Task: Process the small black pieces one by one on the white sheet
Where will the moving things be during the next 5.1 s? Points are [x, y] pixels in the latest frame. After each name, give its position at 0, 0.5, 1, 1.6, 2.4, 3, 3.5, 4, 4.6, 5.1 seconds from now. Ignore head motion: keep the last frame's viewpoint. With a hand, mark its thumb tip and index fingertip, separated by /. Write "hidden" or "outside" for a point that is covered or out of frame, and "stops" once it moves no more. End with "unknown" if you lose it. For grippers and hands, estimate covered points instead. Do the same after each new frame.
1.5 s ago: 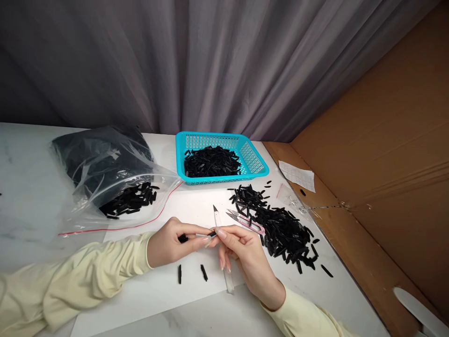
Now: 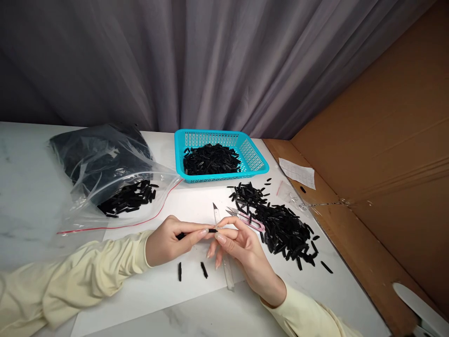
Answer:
left hand: [204, 231]/[216, 233] [204, 234]/[216, 228] [203, 231]/[215, 226] [199, 203]/[212, 223] [204, 208]/[198, 236] [203, 233]/[215, 224] [203, 234]/[214, 222] [202, 233]/[215, 229] [201, 232]/[214, 226] [201, 233]/[214, 225]
right hand: [219, 233]/[220, 229] [219, 230]/[222, 228] [225, 221]/[229, 222] [187, 238]/[182, 241] [195, 237]/[184, 245] [217, 225]/[214, 241] [218, 231]/[211, 228] [217, 233]/[210, 226] [215, 236]/[215, 225] [217, 230]/[216, 227]

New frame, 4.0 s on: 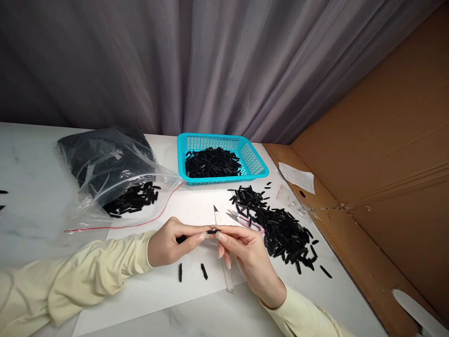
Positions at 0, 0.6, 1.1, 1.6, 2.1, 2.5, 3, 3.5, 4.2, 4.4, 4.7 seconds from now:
small black piece: hidden hidden hidden hidden hidden hidden hidden [216, 225] [218, 229] [218, 231] [218, 235]
handful of small black pieces: [181, 239] [181, 238] [181, 239] [181, 240] [180, 233] [171, 214] [172, 213] [190, 235] [189, 236] [186, 232] [188, 236]
left hand: [203, 234]/[215, 231] [202, 233]/[214, 228] [202, 235]/[214, 226] [202, 234]/[220, 227] [201, 226]/[213, 217] [188, 195]/[198, 195] [183, 194]/[193, 197] [208, 229]/[217, 219] [211, 233]/[219, 224] [209, 228]/[217, 221] [210, 234]/[220, 232]
right hand: [218, 234]/[211, 228] [215, 237]/[215, 227] [218, 232]/[217, 228] [217, 236]/[219, 229] [220, 227]/[226, 218] [211, 182]/[213, 179] [183, 232]/[176, 230] [220, 230]/[214, 223] [223, 226]/[220, 229] [223, 226]/[216, 225] [220, 234]/[215, 229]

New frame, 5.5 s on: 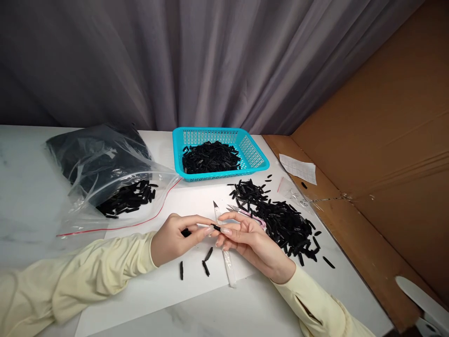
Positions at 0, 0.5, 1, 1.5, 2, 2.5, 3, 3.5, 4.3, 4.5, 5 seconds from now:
left hand: [209, 229]/[215, 227] [208, 229]/[214, 228] [209, 231]/[217, 227] [207, 229]/[216, 225] [208, 229]/[216, 225] [207, 230]/[216, 225] [202, 200]/[213, 208] [195, 189]/[198, 217] [208, 230]/[219, 222] stops
right hand: [224, 229]/[220, 222] [224, 228]/[222, 223] [223, 230]/[222, 221] [224, 229]/[223, 219] [222, 231]/[222, 217] [220, 234]/[220, 216] [226, 169]/[230, 157] [186, 219]/[182, 227] [222, 218]/[219, 230] [222, 220]/[217, 234] [223, 221]/[217, 230]

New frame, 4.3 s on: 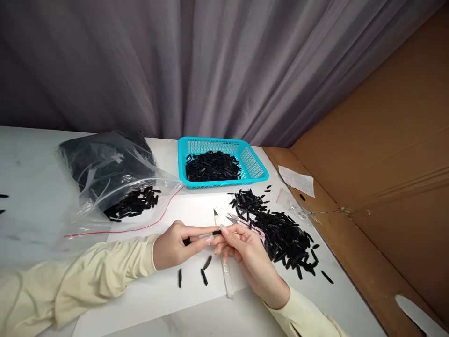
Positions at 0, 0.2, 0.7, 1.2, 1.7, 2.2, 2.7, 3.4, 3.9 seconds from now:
small black piece: [217, 232] [216, 233] [216, 233] [215, 233] [213, 233] [213, 232] [225, 212] hidden hidden
handful of small black pieces: [187, 242] [187, 240] [185, 241] [186, 241] [185, 240] [184, 239] [185, 234] [186, 238] [182, 230]
left hand: [208, 238]/[219, 230] [207, 236]/[218, 229] [206, 238]/[218, 229] [207, 238]/[219, 229] [205, 236]/[219, 228] [204, 234]/[218, 225] [205, 231]/[214, 211] [204, 241]/[216, 220] [205, 223]/[208, 233]
right hand: [222, 226]/[219, 237] [222, 227]/[217, 241] [223, 228]/[217, 237] [224, 230]/[218, 237] [220, 234]/[220, 232] [219, 236]/[221, 229] [229, 211]/[232, 203] [193, 230]/[187, 240] [224, 225]/[226, 233]

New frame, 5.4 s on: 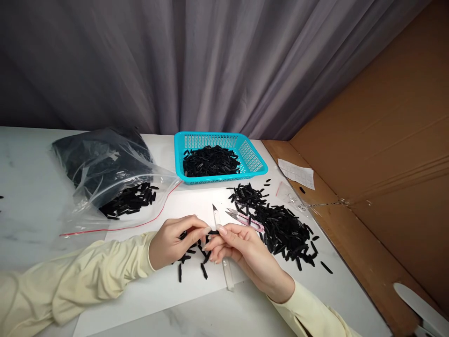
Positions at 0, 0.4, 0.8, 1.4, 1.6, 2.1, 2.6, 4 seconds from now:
small black piece: [213, 232] [212, 233] [213, 233] [226, 216] [229, 207] hidden hidden hidden
small black piece: hidden hidden hidden hidden hidden [207, 218] [213, 225] [213, 230]
left hand: [205, 229]/[208, 234] [205, 228]/[207, 234] [204, 227]/[207, 231] [202, 237]/[201, 241] [203, 236]/[200, 243] [214, 215]/[203, 222] [219, 220]/[209, 231] [203, 232]/[218, 226]
right hand: [221, 224]/[212, 241] [220, 225]/[211, 242] [220, 225]/[209, 240] [234, 215]/[227, 215] [237, 203]/[229, 205] [215, 210]/[210, 203] [215, 227]/[216, 228] [219, 226]/[219, 236]

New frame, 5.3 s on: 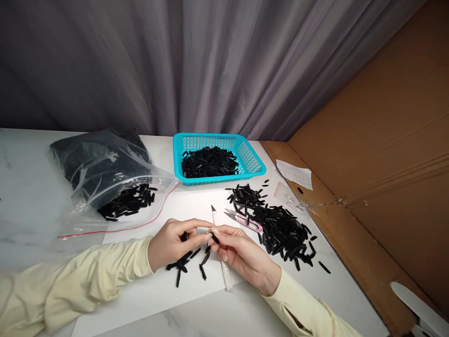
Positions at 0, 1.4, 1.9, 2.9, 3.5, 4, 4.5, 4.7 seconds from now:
small black piece: hidden hidden hidden hidden [211, 241] [214, 242] [220, 229] [224, 224]
left hand: [207, 234]/[214, 229] [204, 230]/[214, 226] [203, 231]/[216, 224] [201, 214]/[210, 220] [203, 222]/[212, 232] [204, 241]/[218, 235] [203, 243]/[222, 226] [202, 235]/[217, 218]
right hand: [212, 231]/[209, 234] [216, 227]/[207, 239] [216, 228]/[205, 238] [228, 217]/[231, 211] [214, 243]/[212, 255] [217, 247]/[209, 248] [224, 226]/[216, 224] [222, 228]/[214, 213]

